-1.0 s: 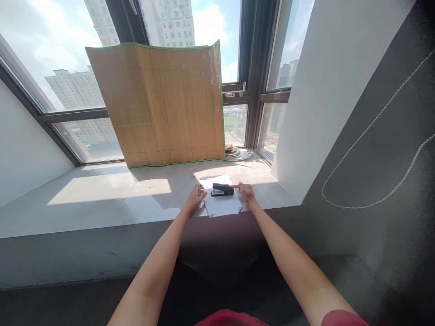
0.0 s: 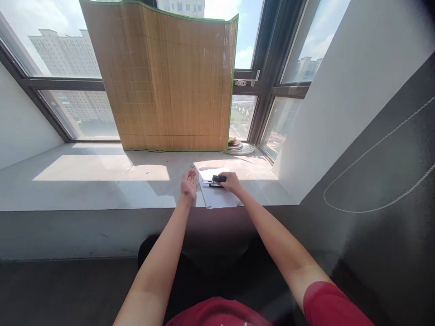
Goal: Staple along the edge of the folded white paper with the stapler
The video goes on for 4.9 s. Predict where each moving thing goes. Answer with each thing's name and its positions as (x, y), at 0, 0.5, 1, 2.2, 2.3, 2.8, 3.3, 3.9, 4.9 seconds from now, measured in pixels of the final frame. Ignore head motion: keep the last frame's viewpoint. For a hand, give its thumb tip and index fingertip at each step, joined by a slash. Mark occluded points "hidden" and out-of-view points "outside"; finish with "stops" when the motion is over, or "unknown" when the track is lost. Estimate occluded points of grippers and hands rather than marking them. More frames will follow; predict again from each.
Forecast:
black stapler: (218, 181) (201, 184) (202, 183) (220, 183) stops
left hand: (188, 175)/(193, 172) (177, 182)/(186, 173) (178, 183)/(186, 173) unknown
right hand: (219, 183)/(217, 179) (200, 188)/(194, 187) (201, 188)/(194, 187) (199, 182)/(196, 183) (217, 175)/(215, 177) (245, 169)/(242, 168) (245, 186)/(245, 188) (245, 187)/(244, 189) (222, 188)/(222, 183)

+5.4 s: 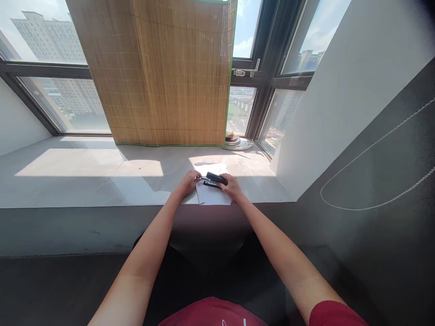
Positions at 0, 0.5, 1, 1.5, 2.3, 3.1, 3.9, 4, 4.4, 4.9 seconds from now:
black stapler: (215, 179) (215, 180) (216, 180) (216, 180) (216, 180) (211, 180) (241, 177) (238, 176) (238, 177) (237, 182)
right hand: (217, 183)/(217, 178) (217, 183)/(217, 178) (218, 183)/(217, 179) (218, 183)/(217, 179) (218, 183)/(217, 179) (214, 181)/(211, 177) (244, 179)/(242, 174) (242, 178)/(240, 173) (242, 179)/(239, 173) (241, 182)/(238, 177)

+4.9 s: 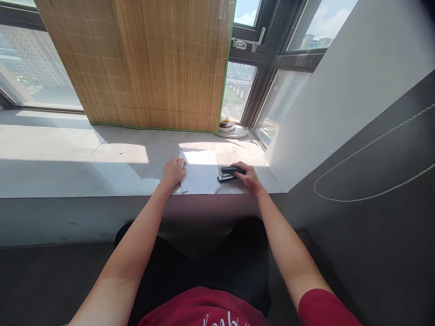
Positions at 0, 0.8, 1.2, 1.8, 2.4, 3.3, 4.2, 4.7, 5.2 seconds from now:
black stapler: (230, 173) (234, 168) (233, 167) (230, 165) (229, 162) (227, 162) (227, 164) (231, 164) (232, 162)
folded white paper: (200, 172) (199, 172) (203, 172) (204, 176) (205, 180) (206, 181) (206, 181) (206, 180) (204, 177)
left hand: (184, 167)/(186, 165) (213, 186)/(221, 180) (219, 197)/(226, 194) (214, 174)/(222, 169) (216, 179)/(225, 171) (217, 180)/(225, 171) (217, 179)/(226, 170) (217, 179)/(225, 170) (216, 172)/(222, 165)
right hand: (234, 172)/(230, 167) (236, 169)/(233, 163) (236, 170)/(231, 163) (235, 166)/(230, 157) (235, 165)/(229, 156) (233, 165)/(225, 157) (233, 167)/(223, 159) (237, 166)/(228, 158) (238, 164)/(232, 154)

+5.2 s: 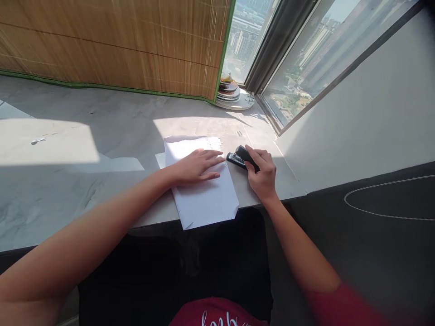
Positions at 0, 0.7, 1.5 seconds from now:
black stapler: (243, 158) (210, 165) (248, 163)
folded white paper: (201, 184) (198, 182) (243, 176)
left hand: (218, 175)/(226, 162) (184, 139)/(192, 141) (169, 125)/(170, 129)
right hand: (251, 161)/(245, 146) (216, 170)/(215, 159) (252, 157)/(255, 143)

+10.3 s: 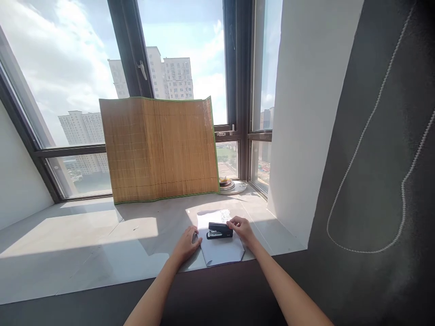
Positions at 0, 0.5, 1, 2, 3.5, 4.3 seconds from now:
left hand: (200, 239)/(199, 236) (198, 238)/(198, 233) (188, 230)/(189, 226) (186, 224)/(190, 218) (182, 226)/(185, 220) (183, 222)/(192, 211)
right hand: (228, 222)/(229, 227) (233, 219)/(232, 228) (233, 223)/(241, 230) (225, 235)/(224, 230) (222, 236)/(218, 228) (192, 230)/(190, 232)

